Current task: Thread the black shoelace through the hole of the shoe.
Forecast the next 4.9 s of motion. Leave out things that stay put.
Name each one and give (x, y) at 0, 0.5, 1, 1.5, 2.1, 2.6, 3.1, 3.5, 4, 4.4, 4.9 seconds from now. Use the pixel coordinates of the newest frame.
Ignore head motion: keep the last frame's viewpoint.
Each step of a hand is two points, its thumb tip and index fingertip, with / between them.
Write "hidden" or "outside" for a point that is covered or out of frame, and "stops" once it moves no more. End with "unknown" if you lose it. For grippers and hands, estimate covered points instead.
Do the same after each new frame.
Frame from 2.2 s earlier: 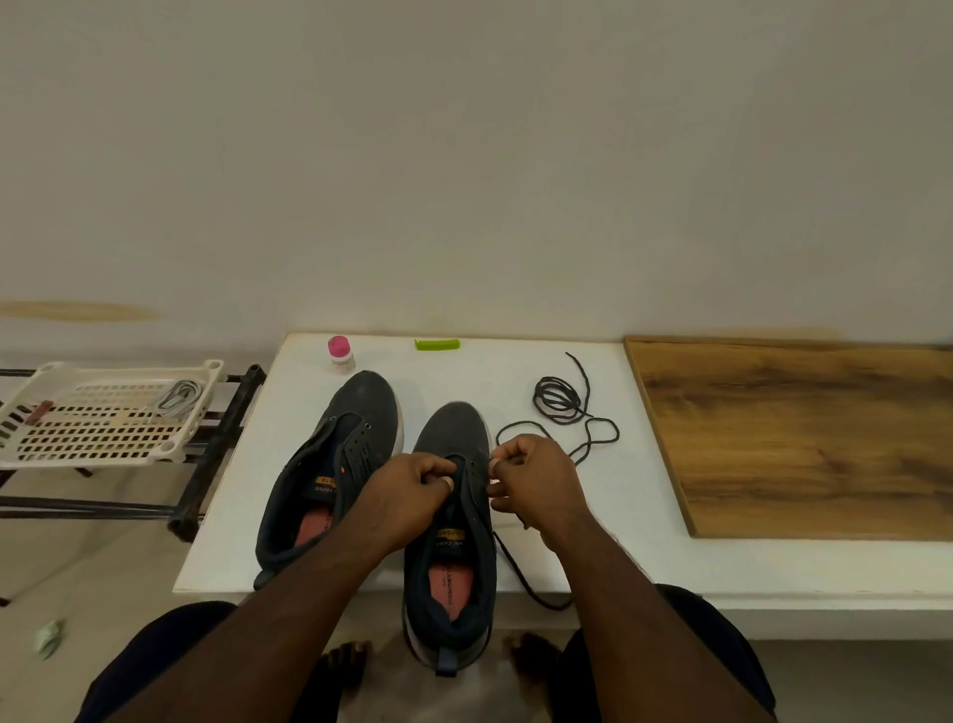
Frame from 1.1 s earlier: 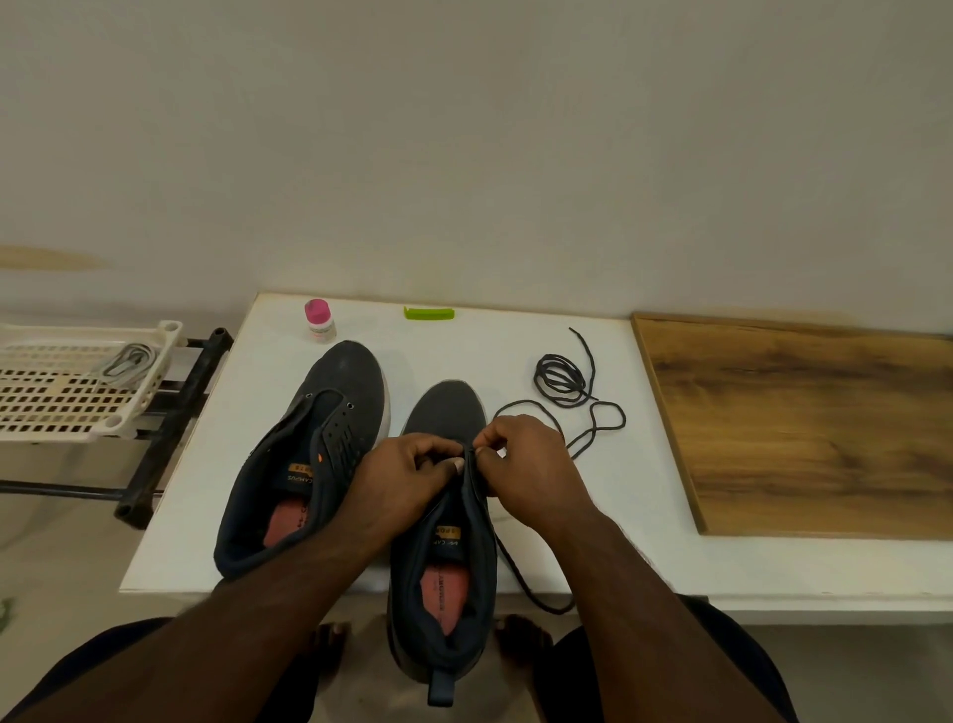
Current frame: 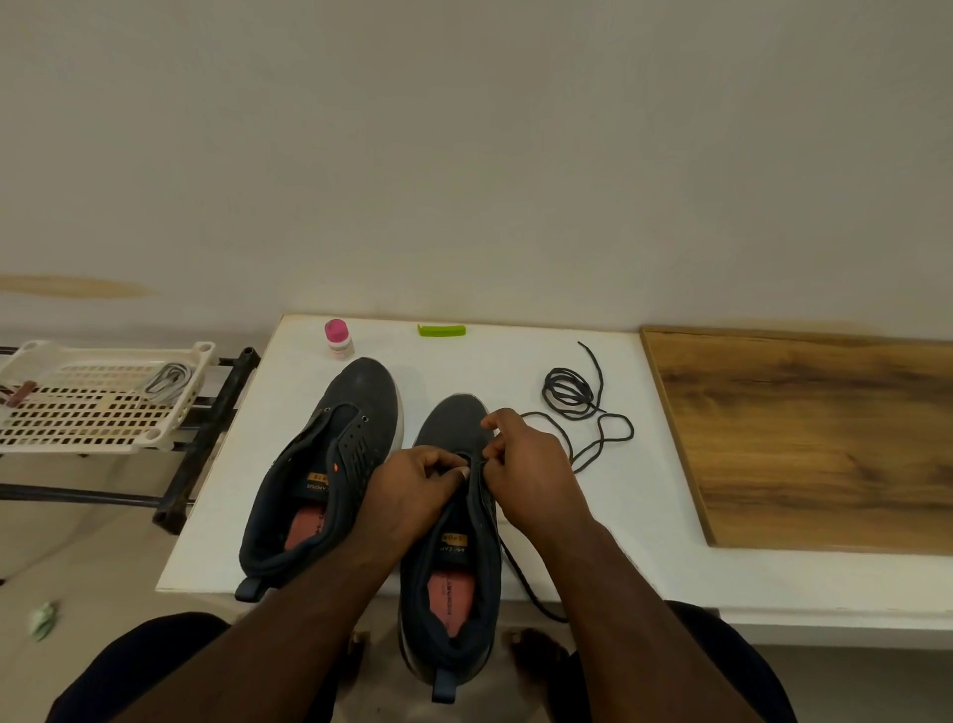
left hand: (461, 467)/(470, 463) (470, 465)/(471, 467) (469, 465)/(469, 475) (468, 466)/(470, 475) (451, 458)/(449, 475) (445, 452)/(446, 461) (428, 440)/(437, 452) (449, 456)/(440, 446) (453, 475)/(437, 466) (432, 466)/(438, 473) (427, 463)/(434, 469)
right hand: (496, 452)/(484, 421) (497, 458)/(486, 438) (494, 460)/(484, 449) (499, 460)/(488, 446) (493, 458)/(481, 443) (470, 458)/(453, 449) (476, 458)/(462, 449) (464, 444)/(456, 442) (474, 432)/(461, 416) (453, 460)/(447, 466) (454, 466)/(455, 474)

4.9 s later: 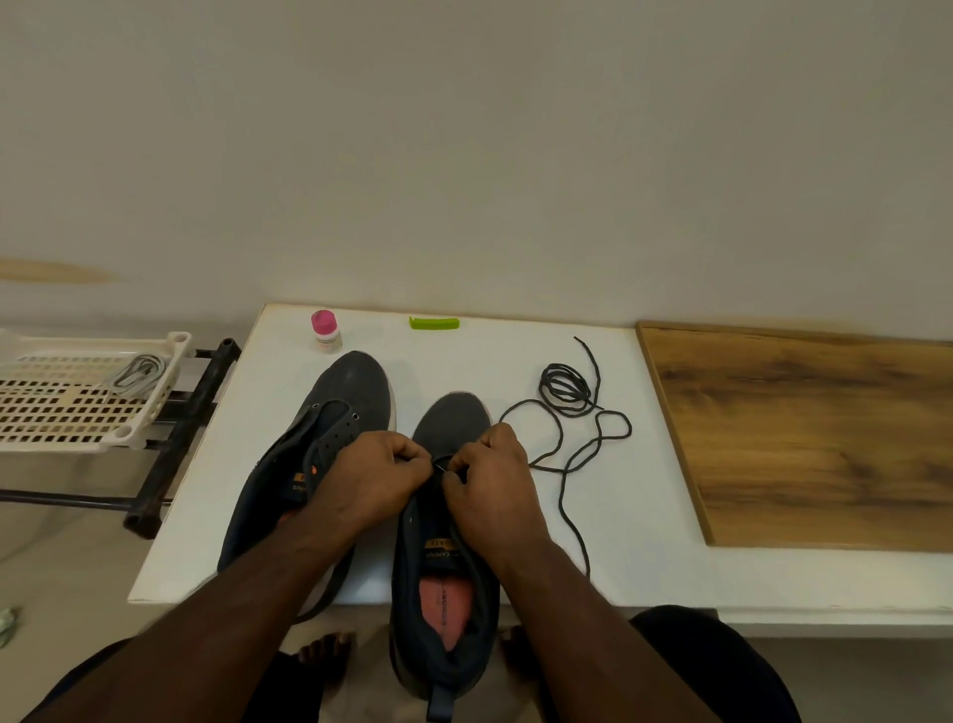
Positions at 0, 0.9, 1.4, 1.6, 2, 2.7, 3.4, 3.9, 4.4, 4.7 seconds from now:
left hand: (423, 464)/(430, 470) (402, 443)/(411, 449) (391, 412)/(397, 415) (420, 449)/(421, 429) (381, 384)/(392, 381) (412, 407)/(438, 413) (424, 430)/(420, 452) (417, 409)/(425, 421) (456, 441)/(462, 423) (423, 410)/(439, 418)
right hand: (451, 467)/(452, 476) (451, 450)/(464, 436) (432, 495)/(454, 470) (435, 488)/(455, 469) (438, 483)/(454, 466) (435, 482)/(453, 467) (440, 480)/(455, 469) (440, 484)/(455, 468) (440, 477)/(450, 469) (434, 480)/(449, 459)

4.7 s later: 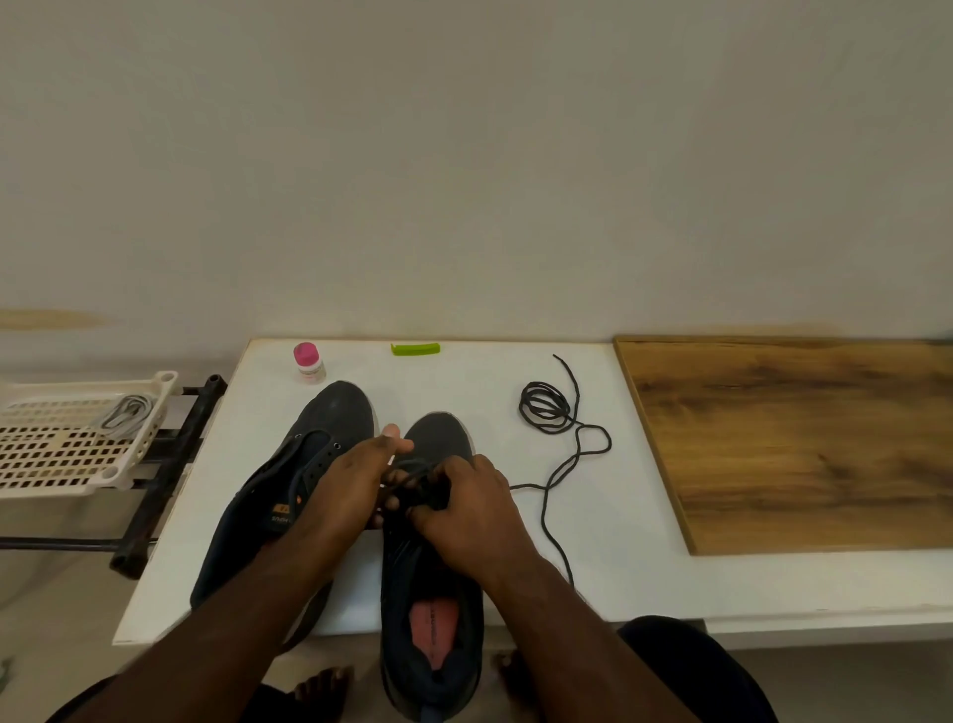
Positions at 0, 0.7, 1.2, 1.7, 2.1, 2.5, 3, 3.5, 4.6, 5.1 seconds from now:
black shoelace: (526, 486) (521, 485) (514, 475) (496, 464) (490, 460) (479, 473) (484, 469) (458, 471) (462, 459) (471, 454)
left hand: (399, 435)/(416, 441) (413, 474)/(403, 492) (421, 467)/(411, 457) (402, 449)/(403, 451) (410, 445)/(410, 453) (412, 472)/(415, 466) (406, 459)/(398, 472) (410, 469)/(409, 465) (386, 434)/(387, 453) (417, 462)/(416, 455)
right hand: (412, 503)/(428, 481) (414, 505)/(429, 479) (417, 503)/(427, 483) (423, 489)/(432, 483) (428, 489)/(434, 481) (485, 491)/(492, 509) (528, 438)/(535, 411) (456, 475)/(462, 478) (445, 483)/(455, 477) (484, 498)/(493, 482)

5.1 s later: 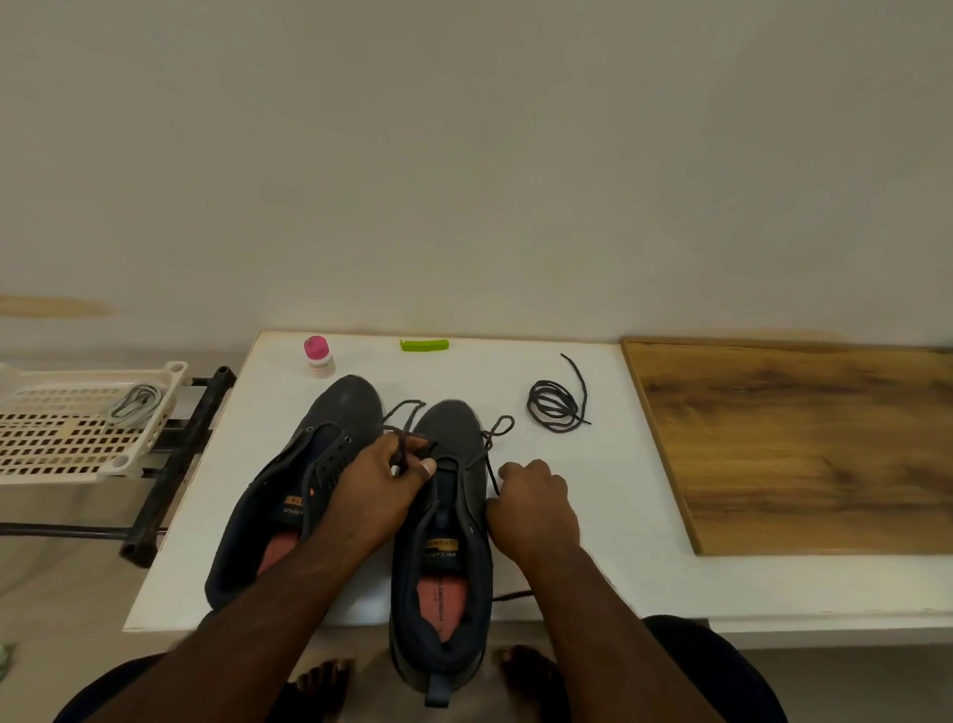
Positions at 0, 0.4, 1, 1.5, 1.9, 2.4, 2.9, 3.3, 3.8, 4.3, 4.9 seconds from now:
black shoelace: (481, 452) (480, 441) (445, 456) (460, 454) (462, 454) (450, 450) (452, 452) (457, 444) (441, 449) (453, 459) (441, 441)
left hand: (428, 458)/(427, 451) (413, 441)/(414, 453) (415, 457)/(404, 470) (420, 453)/(421, 450) (421, 462)/(428, 444) (415, 449)/(420, 450) (425, 434)/(417, 434) (369, 444)/(344, 470) (292, 366)/(308, 365) (453, 483)/(462, 486) (399, 448)/(410, 451)
right hand: (493, 495)/(501, 479) (491, 447)/(496, 444) (444, 467)/(467, 474) (486, 449)/(482, 464) (498, 453)/(493, 458) (468, 463)/(464, 457) (483, 450)/(475, 437) (516, 410)/(512, 416) (507, 414)/(499, 414) (457, 447)/(447, 449) (490, 436)/(483, 441)

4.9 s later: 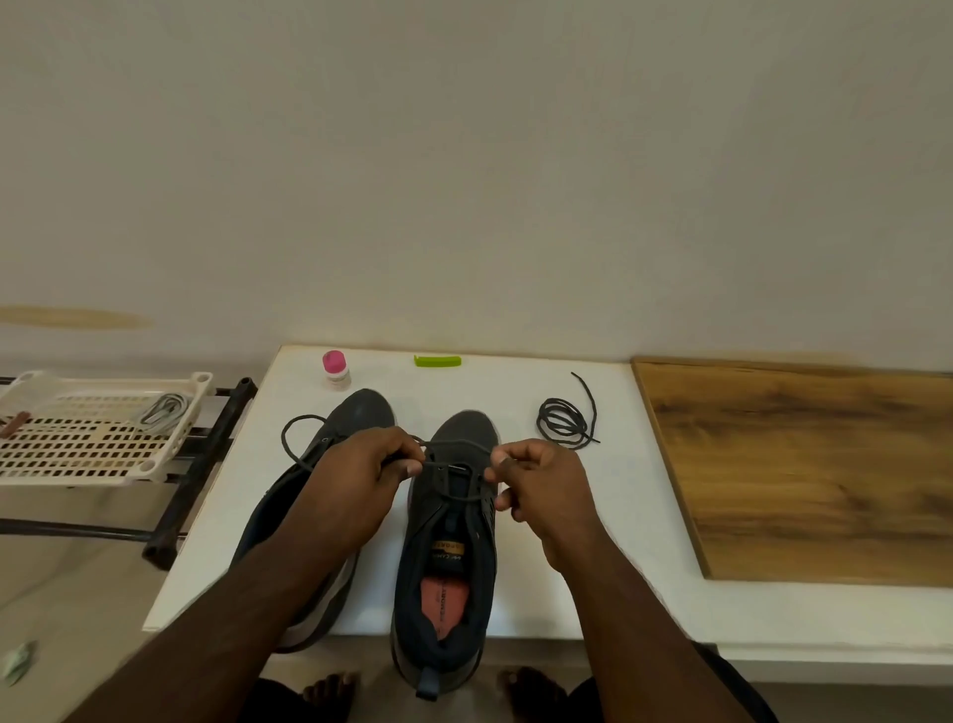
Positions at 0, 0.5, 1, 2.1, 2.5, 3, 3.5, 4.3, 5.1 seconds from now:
black shoelace: (451, 455) (455, 470) (452, 473) (449, 473) (445, 475) (493, 455) (484, 457) (493, 468) (499, 460)
left hand: (411, 461)/(421, 463) (436, 480)/(448, 481) (439, 469)/(442, 470) (429, 470)/(445, 462) (432, 471)/(444, 467) (458, 472)/(461, 491) (452, 457)/(467, 463) (464, 460)/(481, 471) (482, 461)/(493, 474)
right hand: (499, 451)/(491, 456) (489, 438)/(481, 442) (467, 463)/(447, 457) (463, 455)/(436, 460) (450, 483)/(430, 486) (512, 417)/(496, 429) (494, 424)/(469, 431) (493, 443)/(477, 476) (506, 434)/(490, 450)

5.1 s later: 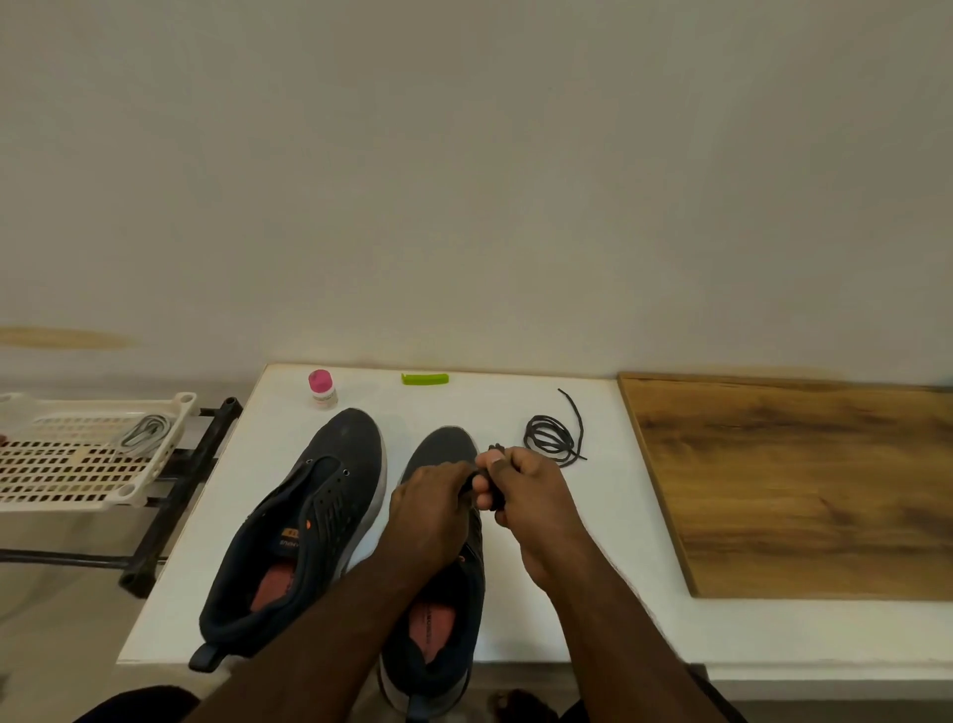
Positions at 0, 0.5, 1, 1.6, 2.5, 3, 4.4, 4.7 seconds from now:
black shoelace: (484, 480) (487, 469) (498, 473) (504, 430) (491, 479) (494, 485) (546, 424) (522, 401)
left hand: (467, 481)/(479, 494) (465, 480)/(479, 473) (481, 482)/(497, 470) (481, 477)/(481, 492) (476, 476)/(488, 489) (476, 480)/(497, 480) (357, 391)/(361, 404) (383, 447)/(375, 404)
right hand: (491, 454)/(475, 471) (509, 446)/(500, 468) (517, 435)/(502, 446) (538, 428)/(520, 438) (498, 467)/(484, 486) (498, 472)/(476, 492) (627, 426)/(609, 416) (551, 422)/(547, 399)

